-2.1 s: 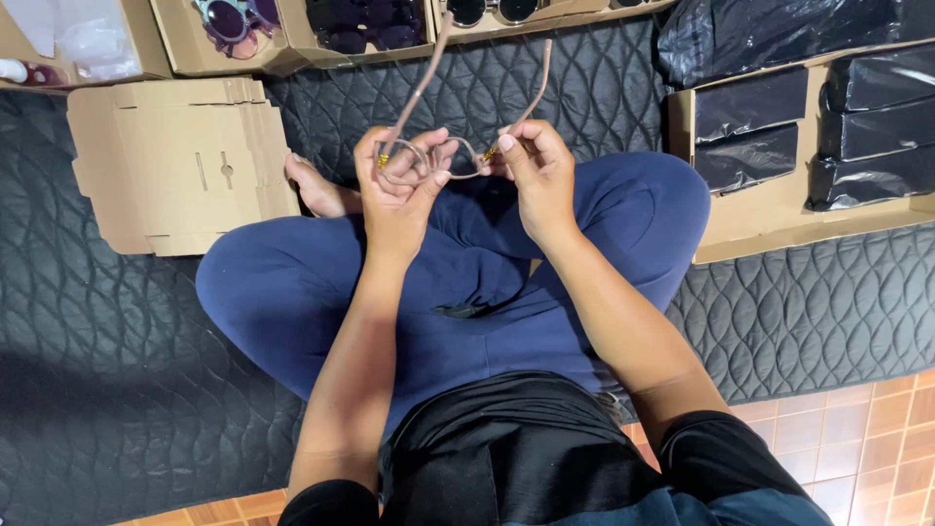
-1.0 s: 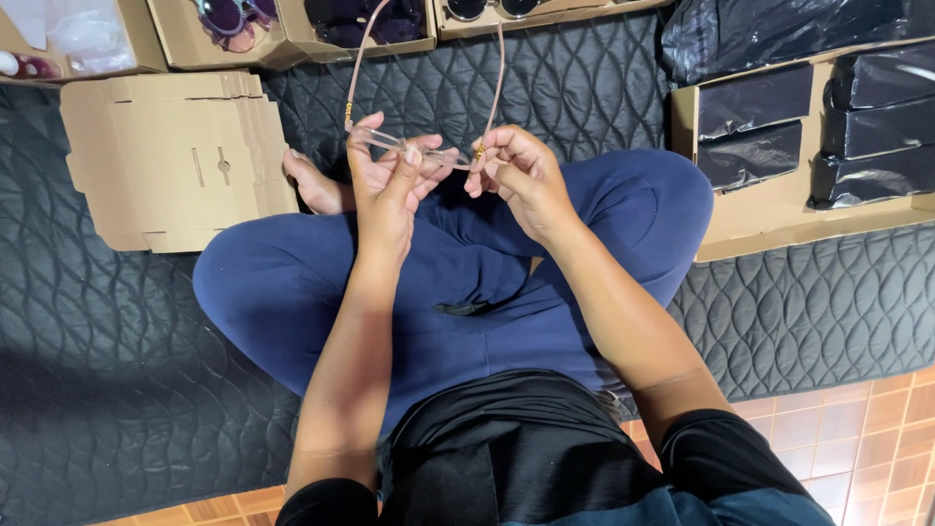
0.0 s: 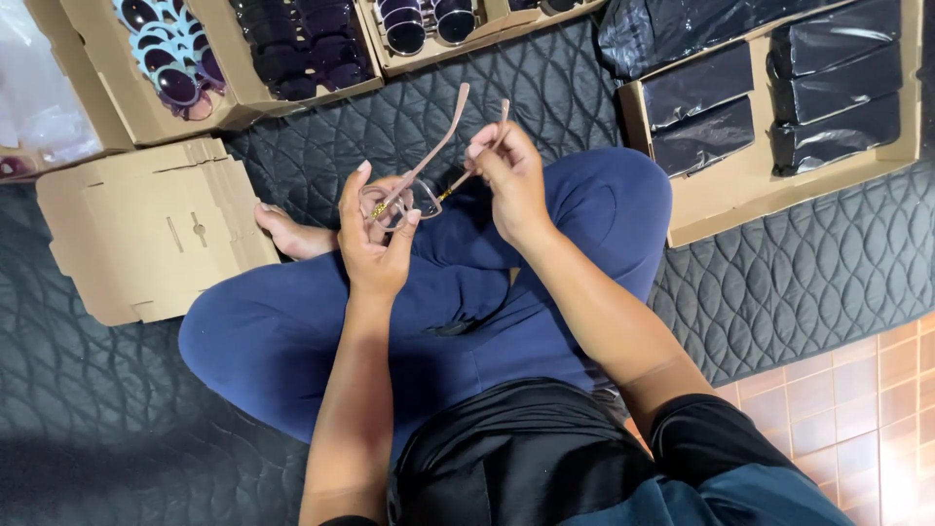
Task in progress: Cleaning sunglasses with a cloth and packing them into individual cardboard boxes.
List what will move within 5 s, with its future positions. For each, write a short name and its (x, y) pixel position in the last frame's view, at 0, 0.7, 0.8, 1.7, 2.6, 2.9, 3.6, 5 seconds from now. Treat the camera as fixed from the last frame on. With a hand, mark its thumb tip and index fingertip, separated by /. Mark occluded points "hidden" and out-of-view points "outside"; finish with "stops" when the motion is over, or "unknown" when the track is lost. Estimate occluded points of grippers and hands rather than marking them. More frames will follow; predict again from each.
pinkish-brown framed glasses: (406, 200) (389, 193) (380, 194) (400, 180) (365, 153) (363, 179) (385, 267) (385, 273)
left hand: (418, 209)/(364, 164) (391, 198)/(338, 156) (382, 196)/(332, 161) (378, 191)/(362, 147) (320, 169)/(295, 105) (328, 216)/(294, 145) (344, 307)/(306, 249) (342, 276)/(340, 258)
right hand: (469, 147)/(475, 141) (466, 159)/(465, 153) (441, 188)/(443, 168) (445, 162)/(436, 146) (428, 135)/(415, 109) (432, 172)/(422, 149) (431, 268)/(426, 198) (414, 271)/(410, 203)

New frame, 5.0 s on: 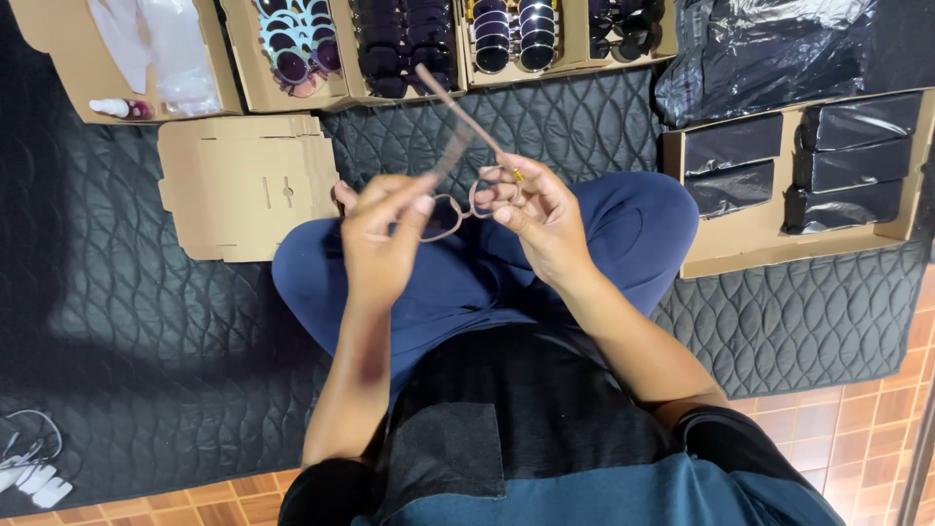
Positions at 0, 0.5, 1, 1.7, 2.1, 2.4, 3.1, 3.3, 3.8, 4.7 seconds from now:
pinkish-brown framed glasses: (466, 209) (469, 197) (443, 166) (421, 161) (418, 154) (402, 130) (406, 151) (398, 142) (419, 155) (442, 94)
left hand: (427, 203)/(433, 186) (373, 174)/(366, 161) (393, 141)/(376, 92) (356, 92)/(394, 76) (410, 131)/(379, 59) (425, 147)/(361, 54) (396, 138)/(392, 131) (376, 136)/(310, 72) (330, 111)/(354, 105) (357, 111)/(369, 104)
right hand: (493, 212)/(502, 154) (511, 180)/(510, 159) (487, 173)/(488, 162) (466, 196)/(458, 190) (473, 191)/(468, 184) (492, 176)/(491, 174) (457, 161)/(468, 168) (460, 170)/(465, 170) (474, 162)/(481, 162) (514, 74)/(505, 46)

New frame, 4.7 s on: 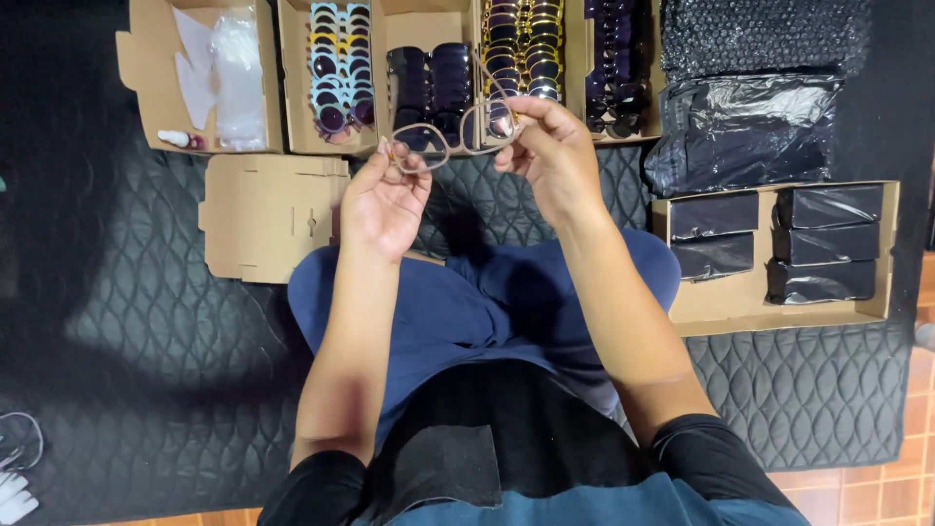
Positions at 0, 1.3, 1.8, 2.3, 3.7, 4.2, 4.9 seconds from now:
pinkish-brown framed glasses: (454, 140) (444, 99) (461, 119) (467, 135) (475, 154) (461, 153) (441, 162)
left hand: (380, 151)/(391, 146) (380, 139)/(397, 136) (430, 171)/(462, 128) (473, 204)/(486, 149) (424, 173)/(424, 146) (396, 169)/(399, 149) (395, 185)/(410, 161)
right hand: (516, 125)/(509, 104) (522, 117)/(523, 101) (518, 110)/(504, 93) (497, 120)/(487, 106) (460, 186)/(489, 201) (468, 203)/(493, 208) (504, 212)/(514, 190)

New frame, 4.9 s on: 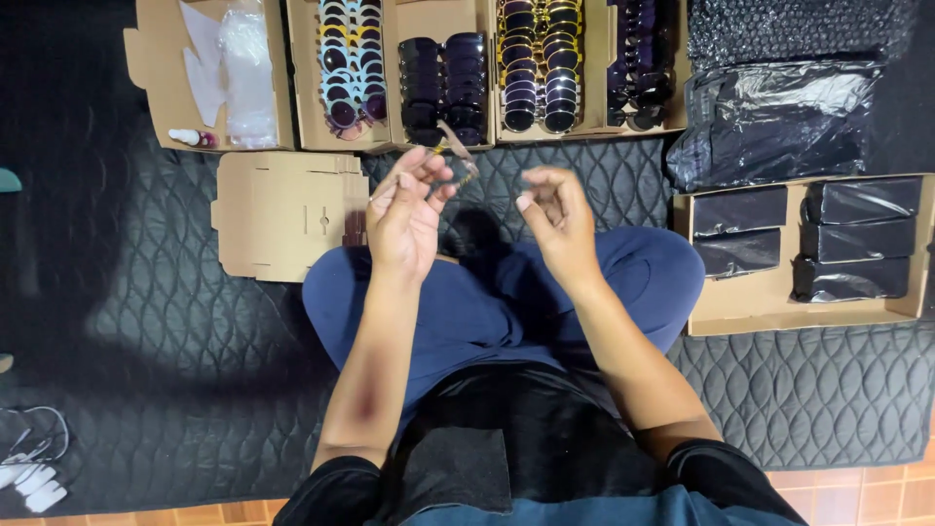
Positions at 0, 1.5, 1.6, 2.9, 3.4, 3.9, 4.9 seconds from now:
pinkish-brown framed glasses: (453, 150) (458, 187) (459, 185) (513, 212) (515, 212) (518, 222) (536, 264)
white cleaning cloth: (203, 88) (203, 88) (203, 88) (185, 96) (174, 66) (433, 178) (442, 241)
left hand: (405, 175)/(420, 149) (460, 190)/(455, 182) (461, 192)/(454, 181) (202, 115)/(198, 117) (184, 85)/(173, 59) (411, 219)/(411, 211) (427, 232)/(442, 224)
right hand: (518, 201)/(528, 178) (453, 221)/(458, 173) (448, 218)/(453, 174) (488, 240)/(498, 211) (486, 234)/(499, 208) (487, 246)/(495, 228) (502, 295)/(500, 285)

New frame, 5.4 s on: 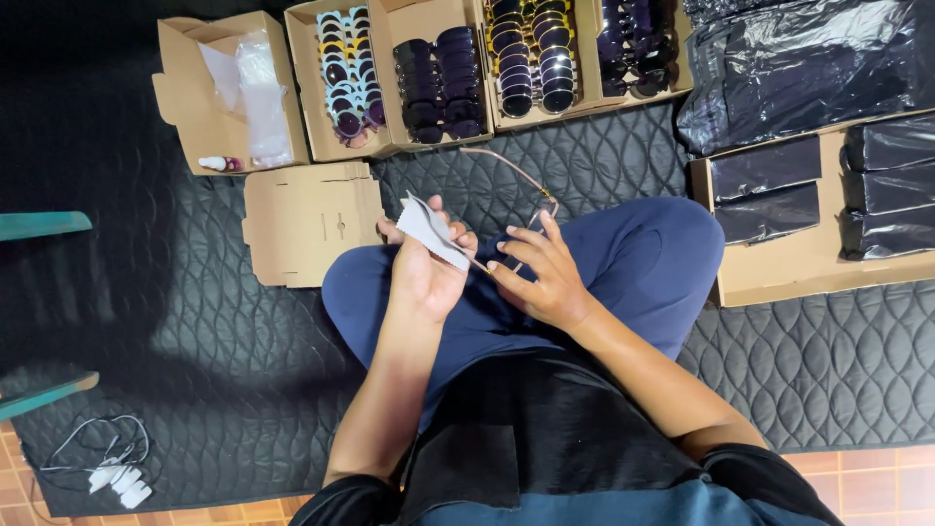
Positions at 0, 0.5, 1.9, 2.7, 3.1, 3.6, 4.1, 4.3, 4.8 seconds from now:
pinkish-brown framed glasses: (523, 241) (517, 241) (516, 229) (524, 228) (499, 234) (512, 242) (516, 238) (524, 226) (508, 219)
white cleaning cloth: (431, 234) (438, 244) (427, 231) (435, 222) (406, 231) (421, 238) (446, 245) (452, 234) (442, 237)
left hand: (390, 206)/(436, 192) (382, 224)/(439, 203) (377, 216)/(421, 174) (395, 201)/(434, 172) (362, 211)/(403, 170) (367, 222)/(424, 182) (428, 234)/(432, 210) (438, 245)/(433, 213) (440, 241)/(450, 232)
right hand: (492, 273)/(488, 265) (490, 277)/(486, 268) (582, 331)/(559, 339) outside (562, 392)/(547, 411) (481, 271)/(493, 233) (488, 266)/(490, 236) (495, 257)/(496, 229) (503, 269)/(528, 222)

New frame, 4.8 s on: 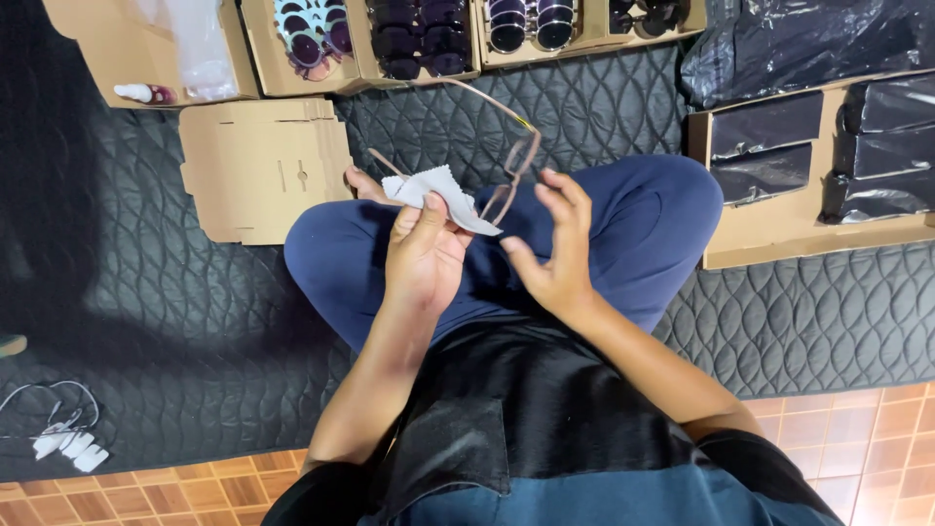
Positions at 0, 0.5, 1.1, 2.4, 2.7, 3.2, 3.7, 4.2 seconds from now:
pinkish-brown framed glasses: (511, 178) (532, 202) (529, 190) (533, 186) (538, 201) (536, 198) stops
white cleaning cloth: (440, 197) (431, 189) (469, 216) (501, 230) (436, 183) (455, 200) (473, 211) (487, 226)
left hand: (433, 198)/(445, 188) (403, 186)/(429, 187) (461, 214)/(464, 203) (503, 235)/(499, 219) (405, 180)/(382, 168) (429, 202)/(440, 187) (450, 207)/(459, 199) (474, 221)/(477, 212)
right hand: (504, 236)/(536, 185) (534, 214)/(508, 203) (526, 215)/(507, 191) (537, 209)/(515, 194) (543, 218)/(524, 205) (543, 218)/(522, 204) (538, 216)/(520, 198) (531, 216)/(515, 194)

